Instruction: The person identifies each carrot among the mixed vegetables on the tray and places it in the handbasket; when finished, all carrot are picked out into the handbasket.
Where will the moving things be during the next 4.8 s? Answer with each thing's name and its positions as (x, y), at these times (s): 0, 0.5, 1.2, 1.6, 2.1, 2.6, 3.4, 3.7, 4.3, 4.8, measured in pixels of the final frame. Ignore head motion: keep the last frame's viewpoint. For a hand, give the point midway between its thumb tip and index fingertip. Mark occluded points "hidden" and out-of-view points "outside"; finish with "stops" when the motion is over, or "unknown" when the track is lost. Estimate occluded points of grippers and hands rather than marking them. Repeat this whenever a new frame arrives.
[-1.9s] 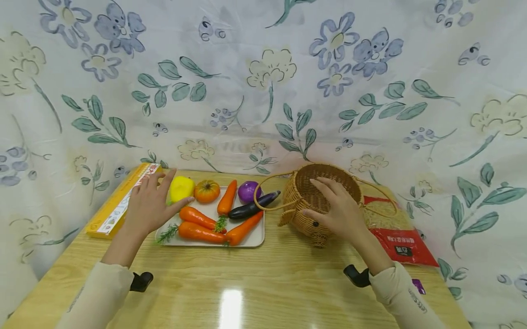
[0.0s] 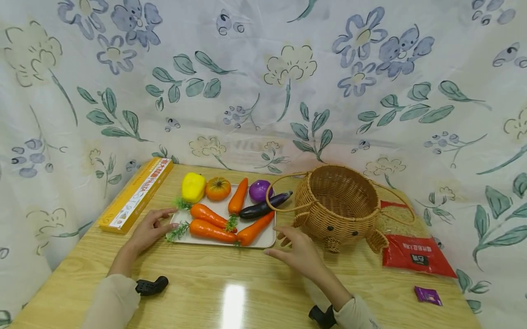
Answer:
orange toy carrot: (254, 229) (254, 229) (258, 225) (260, 223) (267, 221) (278, 226) (287, 234) (292, 232) (310, 218) (328, 192)
right hand: (263, 240) (246, 234) (242, 235) (246, 237) (257, 233) (274, 234) (286, 239) (296, 237) (315, 221) (335, 196)

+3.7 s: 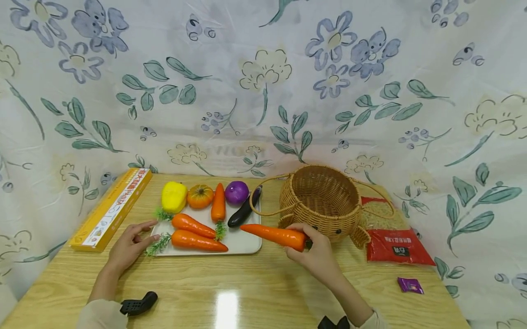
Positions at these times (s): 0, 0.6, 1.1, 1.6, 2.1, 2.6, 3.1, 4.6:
orange toy carrot: (277, 236) (294, 220) (311, 193) (324, 172) (323, 171) (315, 182) (312, 186) (313, 196)
right hand: (280, 240) (299, 224) (317, 197) (329, 174) (328, 172) (318, 181) (314, 183) (317, 199)

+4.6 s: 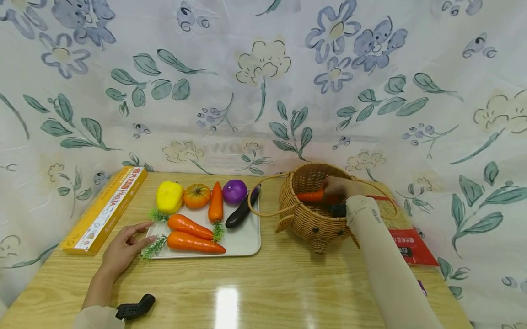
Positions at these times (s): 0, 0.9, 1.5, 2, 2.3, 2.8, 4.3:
orange toy carrot: (314, 196) (321, 209) stops
right hand: (318, 199) (314, 186) (299, 178) (253, 191) (232, 201) (212, 210) (207, 210)

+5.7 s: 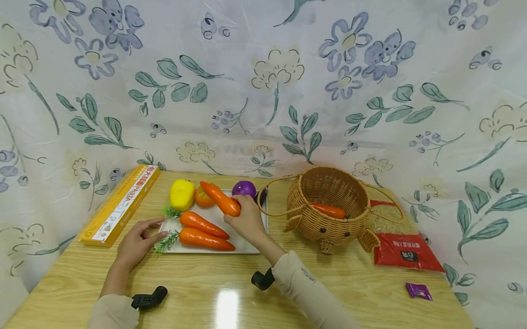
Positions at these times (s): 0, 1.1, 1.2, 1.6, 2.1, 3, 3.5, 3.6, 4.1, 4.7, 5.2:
orange toy carrot with green leaves: (221, 199) (252, 198) (258, 197) (287, 185) (318, 173) (336, 180) (333, 183) (332, 183) (324, 187) (321, 190) (321, 193)
right hand: (222, 208) (255, 204) (260, 202) (289, 190) (320, 179) (340, 184) (337, 185) (336, 185) (325, 189) (322, 191) (323, 195)

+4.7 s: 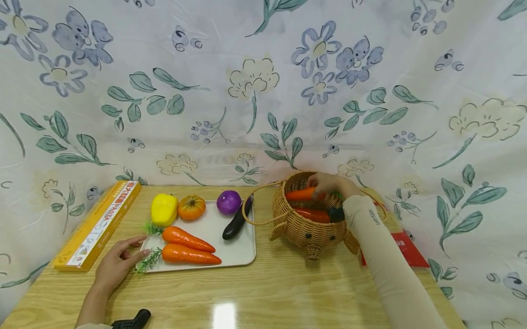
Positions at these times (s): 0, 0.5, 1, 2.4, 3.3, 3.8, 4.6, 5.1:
orange toy carrot with green leaves: (305, 195) (304, 198) (305, 202) (306, 207) stops
right hand: (306, 195) (308, 199) (308, 204) (306, 200) (293, 183) (248, 201) (183, 232) (170, 233)

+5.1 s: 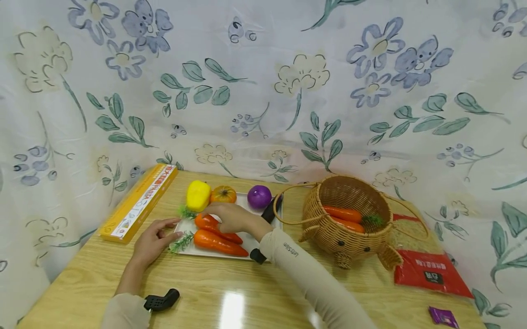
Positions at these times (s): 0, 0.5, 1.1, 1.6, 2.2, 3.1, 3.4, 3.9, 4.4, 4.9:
orange toy carrot with green leaves: (217, 228) (218, 229) (218, 230) (219, 229) (222, 227) (230, 229) (232, 228) (234, 225) (229, 220) (225, 217)
right hand: (204, 222) (202, 223) (201, 225) (194, 223) (196, 221) (205, 214) (208, 214) (217, 209) (227, 209) (228, 207)

